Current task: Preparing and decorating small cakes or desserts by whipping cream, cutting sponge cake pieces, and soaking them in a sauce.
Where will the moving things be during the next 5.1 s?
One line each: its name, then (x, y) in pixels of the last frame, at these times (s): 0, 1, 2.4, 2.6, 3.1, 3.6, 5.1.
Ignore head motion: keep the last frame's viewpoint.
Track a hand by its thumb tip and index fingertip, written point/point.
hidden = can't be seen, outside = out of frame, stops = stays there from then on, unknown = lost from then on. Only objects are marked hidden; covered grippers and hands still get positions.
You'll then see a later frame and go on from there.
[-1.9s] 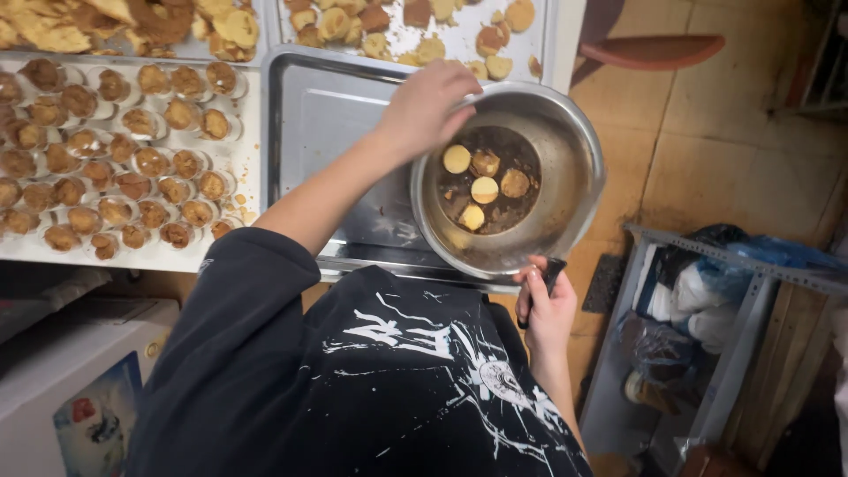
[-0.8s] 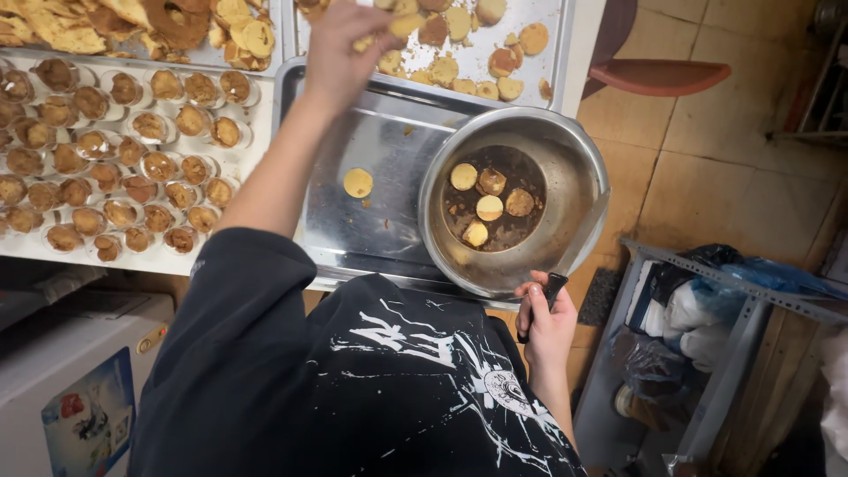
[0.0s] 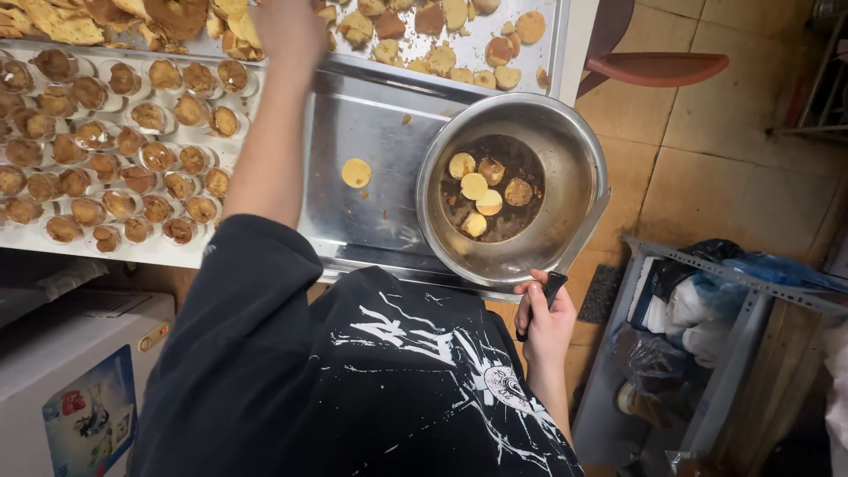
round sponge slice with dark specks: hidden hidden hidden hidden hidden (448, 7) (542, 151)

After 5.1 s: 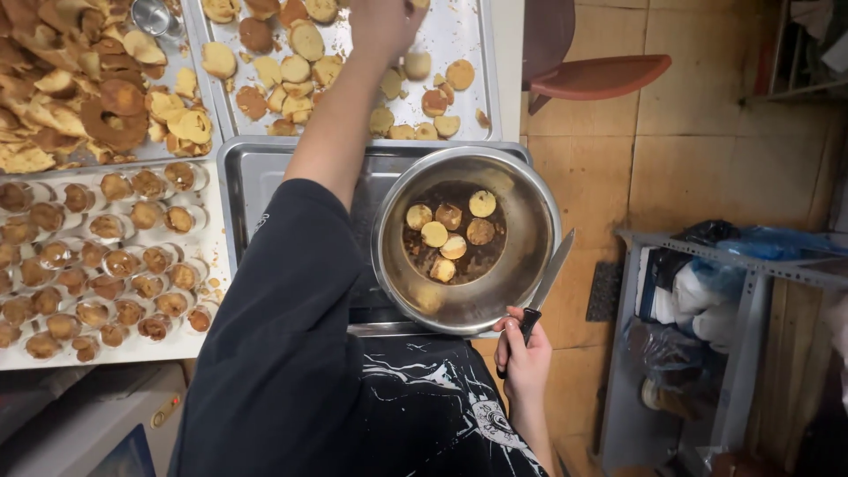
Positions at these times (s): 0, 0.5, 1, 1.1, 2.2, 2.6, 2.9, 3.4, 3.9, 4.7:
black-handled knife: (539, 299) (540, 294) (542, 294) (544, 293) (544, 289) (540, 282) (531, 277) (531, 276) (534, 282) (541, 309)
round golden sponge slice: hidden hidden hidden (378, 48) (488, 251) stops
pale yellow sponge slice: hidden hidden hidden hidden hidden hidden hidden hidden (355, 74) (427, 242)
right hand: (512, 322)/(511, 309) (514, 317)/(511, 305) (515, 317)/(514, 304) (516, 314)/(515, 302) (517, 311)/(516, 299) (514, 305)/(514, 294) (505, 302)/(505, 289) (506, 301)/(506, 290) (509, 305)/(508, 293) (515, 332)/(513, 319)

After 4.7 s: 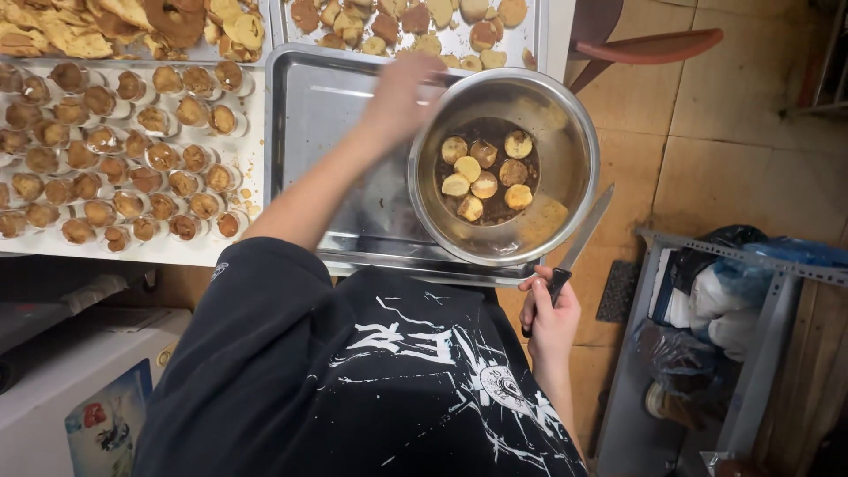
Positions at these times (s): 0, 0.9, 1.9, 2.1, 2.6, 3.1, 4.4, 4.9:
black-handled knife: (568, 260) (571, 239) (578, 241) (577, 233) (553, 199) (374, 142) (345, 194) (345, 194)
round yellow sponge slice with golden underside: (353, 171) (353, 171) (353, 171) (353, 171) (353, 171) (353, 171) (451, 246) (494, 141)
round two-tone sponge slice: (511, 11) (511, 11) (501, 3) (505, 52) (454, 160) hidden (395, 206) (395, 206)
left hand: (440, 95)/(440, 74) (443, 28)/(450, 13) (493, 3)/(491, 8) (491, 55)/(495, 51) (461, 181)/(465, 157) (401, 243)/(391, 218) (413, 262)/(420, 237) (456, 238)/(455, 208)
right hand: (539, 282)/(537, 270) (537, 274)/(536, 263) (539, 275)/(537, 266) (539, 267)/(536, 257) (541, 226)/(544, 223) (418, 173)/(418, 163) (465, 252)/(470, 237) (504, 153)/(512, 125)

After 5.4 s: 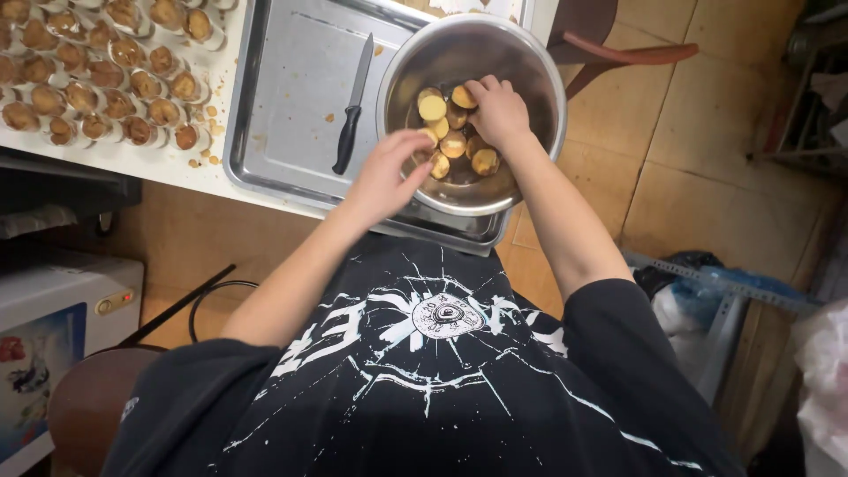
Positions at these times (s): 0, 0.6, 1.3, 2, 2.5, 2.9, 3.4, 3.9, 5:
round yellow sponge slice with golden underside: (464, 95) (465, 95) (482, 87) stops
round sponge slice with dark specks: hidden hidden (488, 110) (483, 110) (491, 121) (512, 135) (499, 142) (484, 150) hidden
left hand: (429, 168)/(429, 144) (422, 200)/(424, 179) (416, 204)/(418, 182) (416, 202)/(417, 181) (422, 207)/(423, 186) (459, 174)/(464, 151) (476, 138)/(512, 146) (468, 102)/(514, 125) (444, 87)/(494, 108)
right hand: (474, 121)/(468, 85) (472, 98)/(473, 86) (487, 120)/(496, 93) (493, 110)/(497, 91) (493, 125)/(503, 113) (519, 142)/(526, 135) (463, 206)/(501, 148) (459, 194)/(495, 127) (456, 192)/(468, 123)

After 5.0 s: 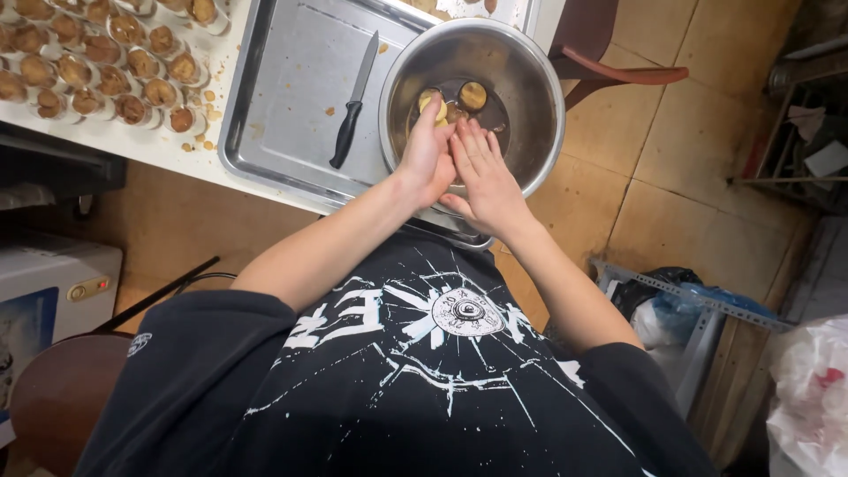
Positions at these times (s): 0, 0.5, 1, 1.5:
round sponge slice with dark specks: hidden (455, 145) (470, 137) (492, 133)
left hand: (433, 101)/(480, 125) (425, 103)/(471, 126) (463, 114)/(457, 98) (453, 118)/(446, 98)
right hand: (439, 203)/(455, 137) (454, 173)/(459, 128) (467, 147)/(470, 130) (492, 134)/(500, 116)

